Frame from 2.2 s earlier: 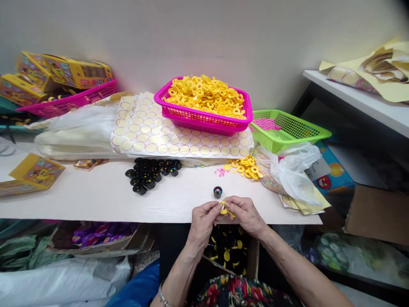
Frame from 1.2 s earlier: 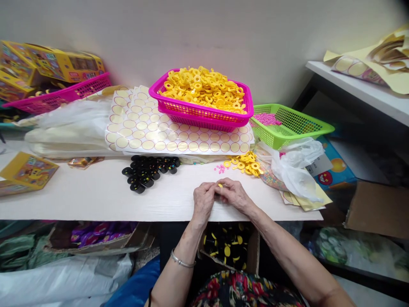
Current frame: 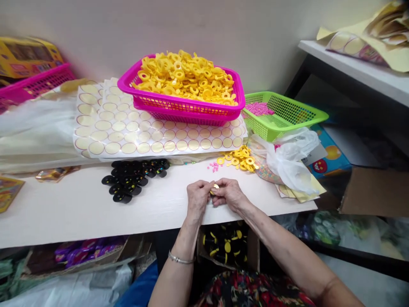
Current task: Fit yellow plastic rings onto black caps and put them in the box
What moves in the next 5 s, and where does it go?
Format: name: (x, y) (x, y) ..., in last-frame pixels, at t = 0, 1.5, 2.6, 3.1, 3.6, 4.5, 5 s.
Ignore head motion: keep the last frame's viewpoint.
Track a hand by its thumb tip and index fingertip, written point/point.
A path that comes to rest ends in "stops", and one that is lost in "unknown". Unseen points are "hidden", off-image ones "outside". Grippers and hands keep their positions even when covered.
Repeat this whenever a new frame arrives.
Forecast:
black round cap: (213, 194) (229, 214) hidden hidden hidden hidden hidden
yellow plastic ring with tab: (215, 188) (230, 210) (237, 228) hidden hidden hidden hidden
black round cap: hidden hidden hidden (124, 204) (145, 204) (209, 189) (209, 190)
left hand: (215, 183)/(213, 189) (236, 217)/(233, 205) (242, 236)/(241, 234) unknown
right hand: (210, 192)/(213, 189) (243, 220)/(228, 201) (230, 241)/(223, 229) (232, 253)/(221, 243) (229, 250)/(223, 245) (223, 178)/(221, 180) (224, 182)/(222, 184)

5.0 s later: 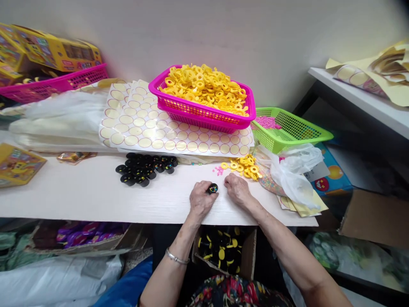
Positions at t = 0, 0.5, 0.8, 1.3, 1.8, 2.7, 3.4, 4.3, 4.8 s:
yellow plastic ring with tab: (225, 165) (225, 165) (225, 165) (226, 168) (228, 170) (224, 212) (215, 187) (215, 192) (218, 187)
left hand: (215, 193)/(214, 187) (214, 192)/(215, 191) (213, 193)/(214, 191) (213, 194)/(213, 188) (211, 197)/(211, 181) (220, 217)/(223, 208) (213, 184)/(214, 185) (214, 184)/(214, 186) (216, 181)/(214, 188)
right hand: (227, 183)/(225, 185) (217, 188)/(215, 192) (216, 190)/(213, 192) (227, 169)/(224, 168) (233, 174)/(229, 172) (224, 219)/(218, 210) (211, 194)/(211, 188) (215, 184)/(213, 187) (212, 189)/(213, 187)

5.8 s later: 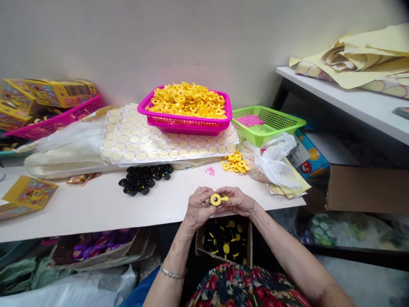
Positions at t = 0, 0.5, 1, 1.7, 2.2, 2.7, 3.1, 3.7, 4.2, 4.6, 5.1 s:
black round cap: (215, 201) (219, 211) hidden hidden hidden hidden hidden hidden hidden hidden hidden
yellow plastic ring with tab: (216, 200) (220, 209) (228, 214) (226, 239) (222, 243) hidden hidden hidden hidden hidden hidden
black round cap: hidden hidden hidden hidden (165, 174) (202, 182) stops
left hand: (217, 205)/(220, 198) (224, 214)/(225, 210) (228, 218)/(233, 214) (198, 213)/(201, 202) (171, 174)/(169, 177) (205, 187)/(204, 184) stops
right hand: (226, 204)/(217, 194) (229, 212)/(220, 201) (227, 224)/(220, 206) (224, 247)/(217, 232) (225, 243)/(221, 237) (213, 175)/(212, 178) (215, 182)/(215, 184) (213, 179)/(212, 182) (205, 182)/(206, 187) stops

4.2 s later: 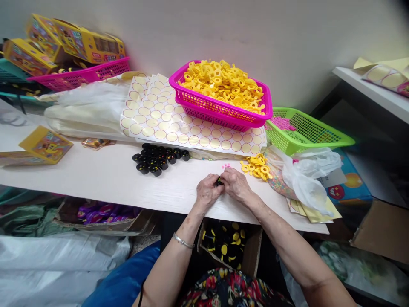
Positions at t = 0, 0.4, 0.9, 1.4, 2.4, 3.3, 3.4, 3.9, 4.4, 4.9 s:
black round cap: (219, 182) (219, 181) (220, 181) (221, 181) (223, 181) (221, 182) (222, 183) (223, 185) (223, 186) (233, 200)
yellow plastic ring with tab: hidden hidden hidden (246, 167) (224, 197) (223, 180) (223, 179) (224, 182) (223, 183) (234, 199)
left hand: (222, 186)/(222, 184) (222, 186)/(222, 184) (223, 186)/(223, 183) (224, 186)/(222, 182) (232, 200)/(231, 206) (217, 176)/(218, 181) (222, 175)/(222, 181) (222, 175)/(223, 180) (221, 175)/(222, 184) (239, 208)/(237, 195)
right hand: (223, 179)/(222, 184) (224, 179)/(222, 183) (224, 181)/(222, 183) (244, 175)/(241, 174) (232, 211)/(227, 207) (221, 185)/(223, 183) (220, 186)/(222, 183) (224, 174)/(222, 179) (223, 174)/(224, 179) (238, 179)/(234, 193)

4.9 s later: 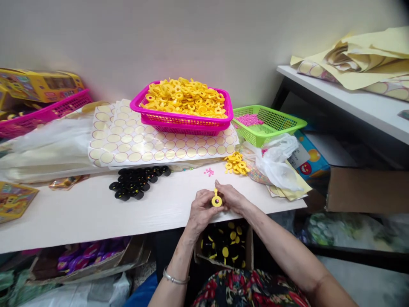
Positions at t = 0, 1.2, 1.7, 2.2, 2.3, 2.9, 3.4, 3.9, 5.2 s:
yellow plastic ring with tab: (217, 201) (223, 235) hidden hidden hidden hidden hidden hidden hidden
black round cap: hidden hidden hidden (147, 196) (165, 195) (198, 190) (204, 192) stops
left hand: (222, 208)/(219, 197) (233, 251)/(231, 242) unknown
right hand: (216, 182)/(216, 196) (221, 245)/(214, 235) (211, 226)/(209, 225) (227, 190)/(225, 191) (229, 173)/(229, 173) (214, 173)/(213, 176) (216, 182)/(217, 185) (218, 182)/(217, 184) (212, 180)/(209, 181)

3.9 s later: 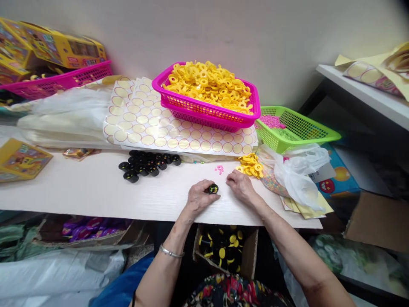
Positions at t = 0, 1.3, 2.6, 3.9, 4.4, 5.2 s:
black round cap: (213, 188) (213, 189) (212, 189) (210, 191) (210, 192) (217, 197)
yellow plastic ring with tab: hidden hidden (241, 162) (212, 188) (212, 188) (217, 192)
tiny pink plastic piece: hidden (220, 174) (213, 188) hidden hidden hidden
left hand: (218, 196)/(216, 187) (218, 195)/(216, 189) (218, 197)/(215, 185) (206, 198)/(216, 189) (211, 185)/(214, 189) (213, 184)/(215, 187)
right hand: (229, 181)/(227, 183) (223, 178)/(220, 178) (237, 172)/(237, 173) (215, 190)/(216, 189) (212, 192)/(213, 190) (215, 184)/(216, 188)

